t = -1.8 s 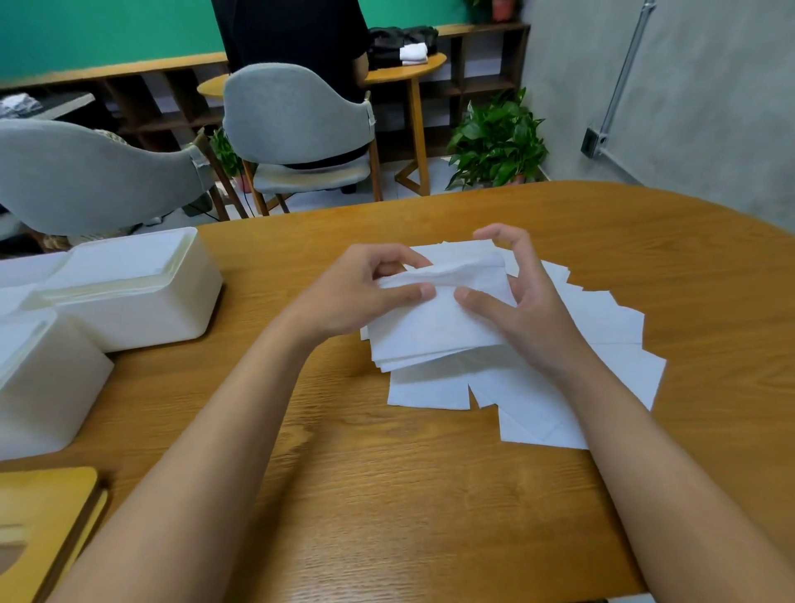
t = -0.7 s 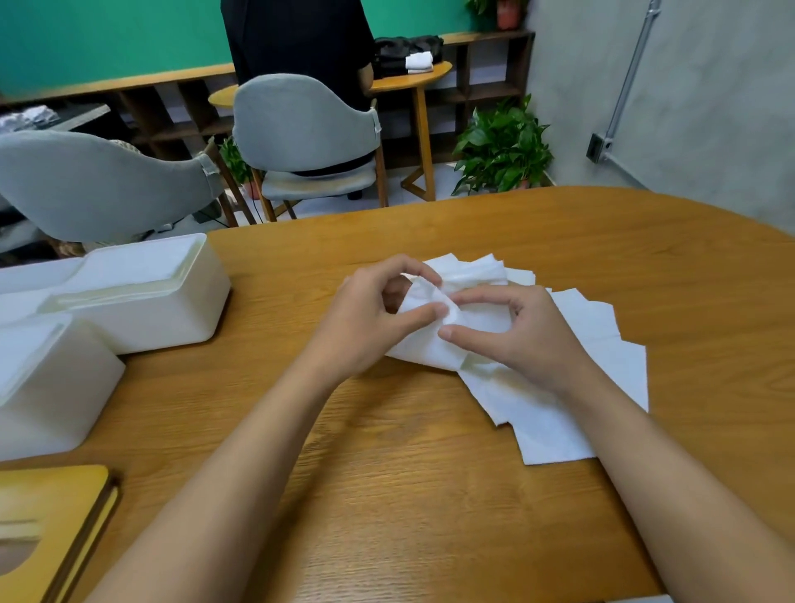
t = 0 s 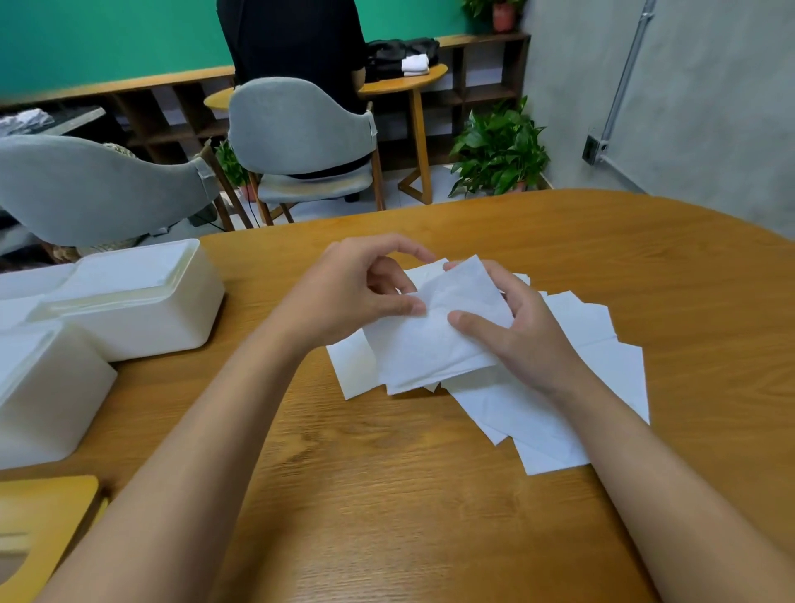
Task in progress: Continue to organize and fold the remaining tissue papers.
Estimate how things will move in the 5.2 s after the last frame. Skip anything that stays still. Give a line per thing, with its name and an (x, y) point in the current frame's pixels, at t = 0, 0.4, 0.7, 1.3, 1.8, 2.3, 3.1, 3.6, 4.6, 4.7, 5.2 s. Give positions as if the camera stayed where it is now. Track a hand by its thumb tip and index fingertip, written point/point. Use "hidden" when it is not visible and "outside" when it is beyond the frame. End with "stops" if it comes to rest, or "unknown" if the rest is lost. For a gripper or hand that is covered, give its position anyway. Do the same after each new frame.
stack of white tissues: (445, 338) (444, 329) (450, 320) (565, 255) (578, 241) (543, 229) (503, 282) (517, 277) (513, 288) (512, 288) (521, 285)
white tissue sheet: hidden hidden hidden (476, 293) (470, 263) (508, 277) hidden hidden hidden hidden hidden
white tissue sheet: hidden hidden hidden hidden hidden hidden (411, 298) (400, 269) hidden hidden hidden
white tissue sheet: hidden hidden hidden hidden hidden hidden hidden (426, 300) (426, 302) (428, 304) (431, 248)
left hand: (427, 310)/(433, 262) (436, 313)/(436, 259) (430, 302)/(427, 283) (474, 283)/(475, 261) (479, 254)/(475, 243) (499, 265)/(505, 239) (444, 265)/(439, 255) (404, 258)/(405, 257) (435, 303)/(434, 277) (431, 302)/(431, 289) (425, 240)/(420, 236)
right hand: (453, 313)/(450, 270) (459, 309)/(467, 245) (466, 325)/(445, 306) (580, 262)/(562, 240) (590, 254)/(578, 224) (597, 219)/(523, 241) (523, 287)/(503, 270) (534, 280)/(516, 262) (541, 281)/(542, 228) (539, 281)/(541, 229) (539, 279)/(556, 223)

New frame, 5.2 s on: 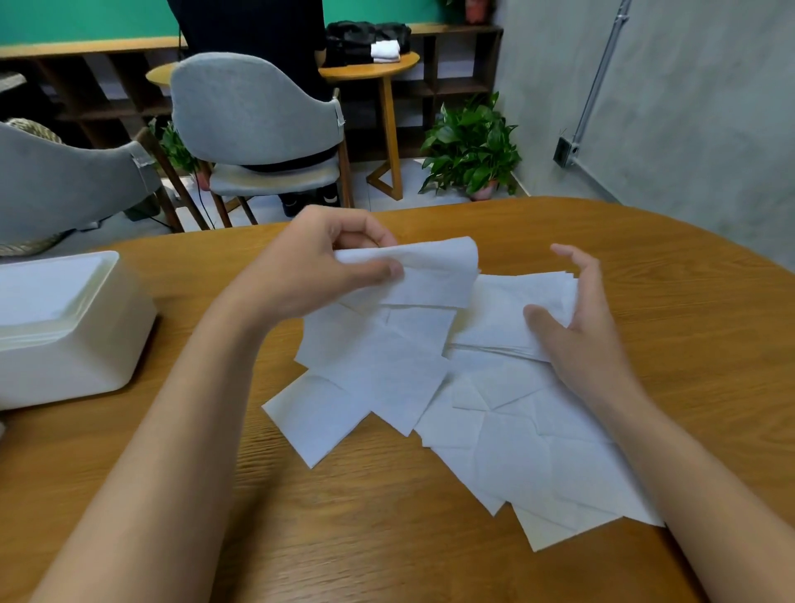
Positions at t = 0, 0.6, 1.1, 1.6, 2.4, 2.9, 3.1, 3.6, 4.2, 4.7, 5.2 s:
stack of white tissues: (509, 313) (492, 307) (507, 282) (529, 266) (492, 307) (515, 302) (505, 301) (504, 300) (554, 293) (479, 334) (418, 339)
white tissue sheet: (410, 276) (484, 298) (507, 274) (529, 253) (489, 304) hidden hidden hidden hidden hidden hidden
white tissue sheet: (404, 333) (475, 356) (480, 348) (498, 334) (469, 373) (482, 369) (466, 358) (420, 347) (454, 336) (472, 337) hidden
left hand: (402, 266)/(396, 260) (474, 304)/(474, 263) (439, 337)/(454, 223) (478, 308)/(449, 291) (470, 292)/(465, 267) (483, 332)/(466, 266) (456, 330)/(458, 257) (388, 330)/(439, 285) (420, 293)/(461, 315) (447, 303)/(481, 319) (415, 356)/(379, 245)
right hand: (529, 307)/(550, 245) (504, 289)/(540, 230) (537, 279)/(572, 229) (555, 266)/(595, 222) (517, 287)/(549, 233) (537, 281)/(570, 229) (536, 284)/(568, 235) (533, 283)/(562, 236) (508, 290)/(538, 232) (510, 290)/(518, 240) (457, 331)/(480, 233)

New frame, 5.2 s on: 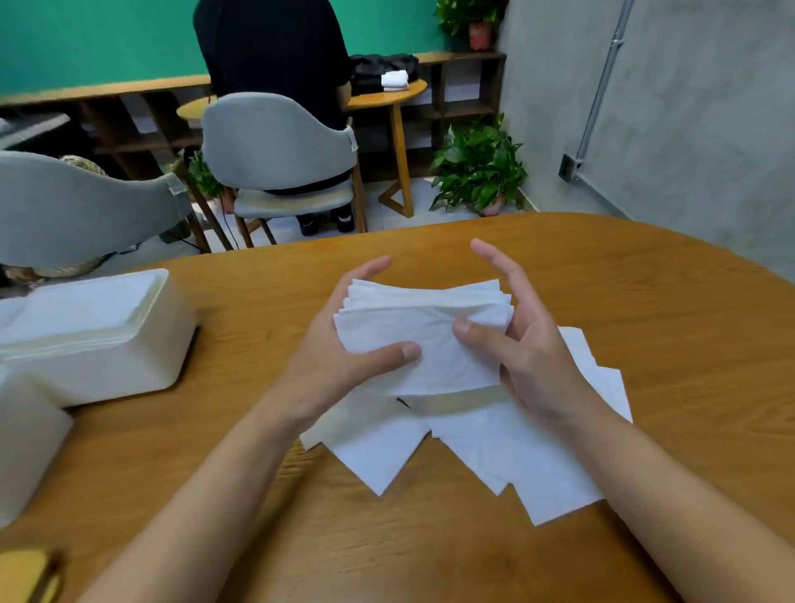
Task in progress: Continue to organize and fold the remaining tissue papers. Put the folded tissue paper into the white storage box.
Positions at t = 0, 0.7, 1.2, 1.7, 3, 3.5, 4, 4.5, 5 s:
stack of white tissues: (425, 336) (361, 391) (107, 393) outside hidden outside stops
stack of white tissues: hidden hidden hidden hidden hidden (367, 361) (364, 358) (374, 369) (425, 327)
white tissue sheet: (376, 445) (376, 445) (376, 445) (376, 445) (376, 445) (376, 445) (376, 445) (376, 445) (325, 456)
left hand: (422, 350)/(391, 258) (339, 382)/(318, 321) (13, 376)/outside outside outside (350, 385)/(334, 352) (341, 377)/(355, 347) (340, 388)/(342, 355) (315, 380)/(327, 374)
right hand: (459, 329)/(476, 246) (367, 374)/(387, 288) (126, 384)/(78, 381) outside (34, 325)/(30, 305) (411, 377)/(393, 366) (417, 363)/(418, 324) (406, 342)/(425, 295) (461, 317)/(431, 319)

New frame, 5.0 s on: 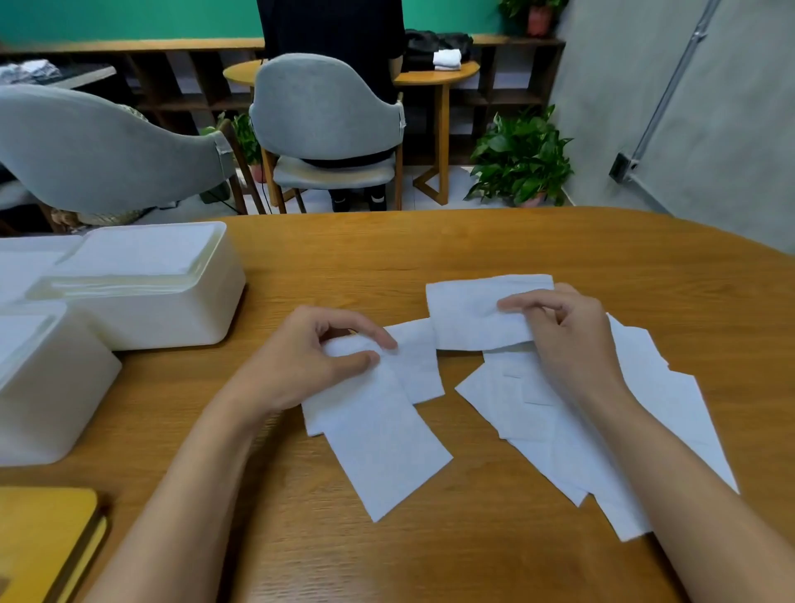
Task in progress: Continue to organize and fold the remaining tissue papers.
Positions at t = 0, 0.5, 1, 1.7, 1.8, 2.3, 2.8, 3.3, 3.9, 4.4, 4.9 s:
stack of white tissues: (487, 312) (445, 334) (454, 339) (434, 351) (435, 351) (440, 353) (594, 303) (649, 296) (656, 304) (654, 312) (660, 311)
white tissue sheet: (379, 433) (415, 421) (432, 431) (432, 354) (433, 353) hidden hidden hidden hidden hidden hidden
white tissue sheet: hidden hidden hidden hidden hidden hidden (574, 374) (590, 377) (659, 320) hidden hidden
white tissue sheet: hidden hidden hidden hidden hidden hidden hidden (641, 435) (641, 435) (638, 425) (679, 313)
left hand: (376, 353)/(391, 348) (407, 349)/(417, 331) (411, 361)/(423, 341) (385, 311)/(380, 311) (383, 313)/(377, 312) (415, 339)/(410, 296) (529, 304)/(516, 274) (573, 377)/(561, 356) (629, 310)/(624, 283) (625, 385)/(661, 385) (646, 300)/(637, 296)
right hand: (530, 305)/(498, 304) (449, 312)/(444, 360) (446, 340)/(459, 298) (458, 319)/(446, 325) (459, 323)/(454, 318) (464, 334)/(479, 270) (620, 312)/(602, 293) (680, 313)/(662, 285) (663, 305)/(656, 302) (685, 316)/(723, 253) (730, 272)/(680, 258)

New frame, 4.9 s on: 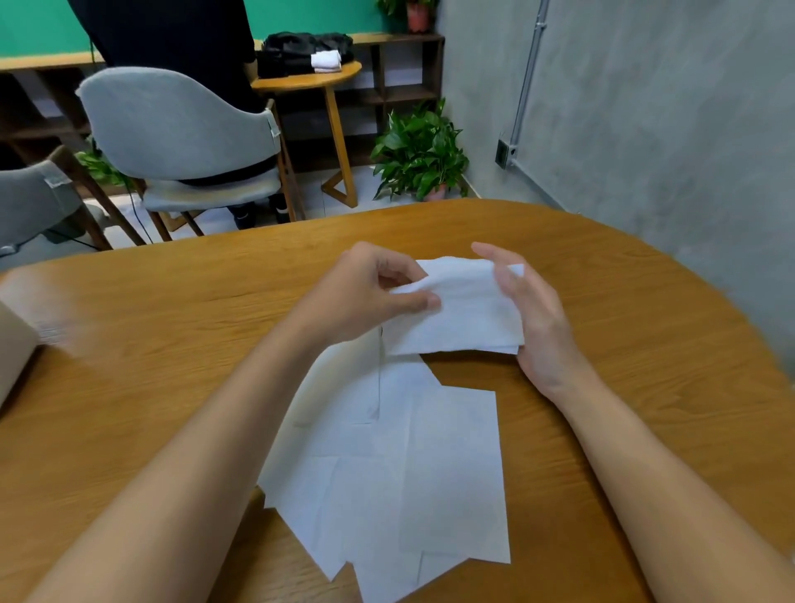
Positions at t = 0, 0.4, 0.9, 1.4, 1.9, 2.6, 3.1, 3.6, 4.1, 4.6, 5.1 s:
stack of white tissues: (457, 306) (474, 306) (473, 297) (462, 302) (448, 307) (445, 308) (459, 311) (430, 324) (453, 311) (445, 312) (435, 319)
white tissue sheet: (453, 472) (453, 472) (473, 381) (460, 304) (439, 313) hidden hidden hidden hidden hidden hidden
white tissue sheet: hidden hidden (417, 416) (417, 416) (417, 416) (417, 416) (408, 419) (417, 328) hidden hidden hidden
white tissue sheet: hidden hidden hidden (376, 509) (376, 509) (376, 509) (376, 509) (376, 509) (371, 484) (426, 318) hidden
left hand: (438, 299)/(433, 295) (473, 414)/(475, 377) (448, 327)/(448, 323) (434, 282)/(409, 250) (424, 314)/(421, 252) (429, 288)/(432, 255) (410, 386)/(412, 372) (420, 305)/(414, 290) (409, 418)/(417, 403) (405, 279)/(400, 281) (329, 368)/(352, 349)
right hand: (488, 263)/(467, 252) (498, 305)/(513, 243) (493, 288)/(481, 256) (475, 290)/(506, 225) (468, 316)/(478, 237) (457, 323)/(447, 295) (476, 317)/(456, 296) (445, 319)/(438, 296) (478, 312)/(449, 304) (477, 274)/(448, 288) (465, 321)/(433, 303)

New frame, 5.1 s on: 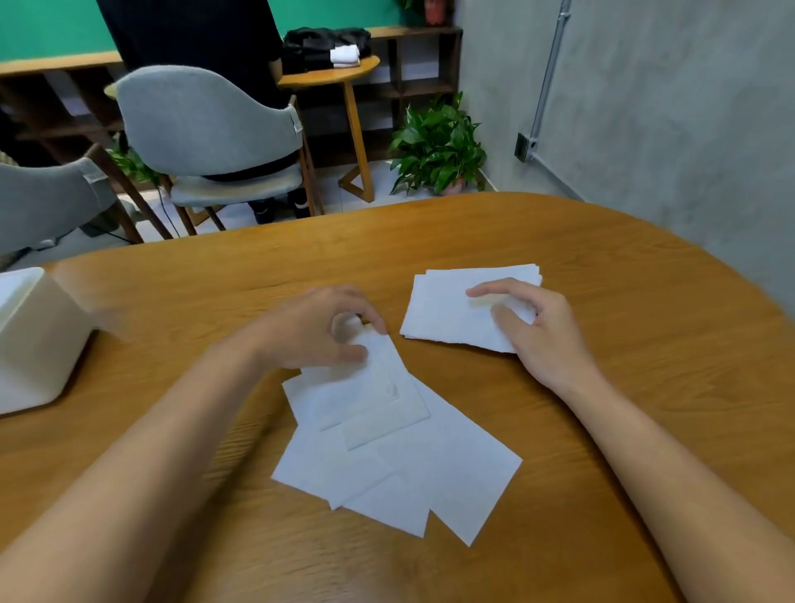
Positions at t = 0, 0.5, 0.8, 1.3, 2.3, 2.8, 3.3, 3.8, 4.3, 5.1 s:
stack of white tissues: (470, 307) (384, 303) (375, 283) (401, 308) (423, 308) (429, 295) (420, 314) (392, 327) (385, 330) (371, 342)
white tissue sheet: (354, 379) (319, 383) (345, 324) hidden hidden hidden hidden hidden hidden hidden
white tissue sheet: (388, 420) (388, 420) (388, 420) (371, 410) hidden hidden hidden hidden hidden hidden
white tissue sheet: (462, 460) (462, 460) (462, 460) (462, 460) (444, 441) (413, 366) (421, 320) hidden hidden hidden
white tissue sheet: (333, 463) (333, 463) (333, 463) (333, 463) (333, 463) (333, 463) (333, 463) (331, 449) (376, 330) hidden
white tissue sheet: (391, 504) (391, 504) (391, 504) (391, 504) (391, 504) (391, 504) (391, 504) (391, 504) (391, 504) (340, 360)
left hand: (366, 353)/(389, 335) (313, 343)/(315, 337) (335, 294)/(336, 288) (348, 375)/(361, 351) (408, 398)/(414, 370) (384, 323)/(388, 324) (378, 315)/(377, 296) (328, 408)/(330, 400) (365, 321)/(351, 288) (357, 329)/(353, 325)
right hand: (498, 310)/(469, 292) (403, 296)/(382, 293) (362, 297)/(363, 291) (429, 307)/(434, 246) (441, 296)/(473, 231) (458, 271)/(472, 227) (434, 299)/(465, 233) (413, 314)/(434, 241) (403, 317)/(433, 243) (414, 272)/(418, 236)

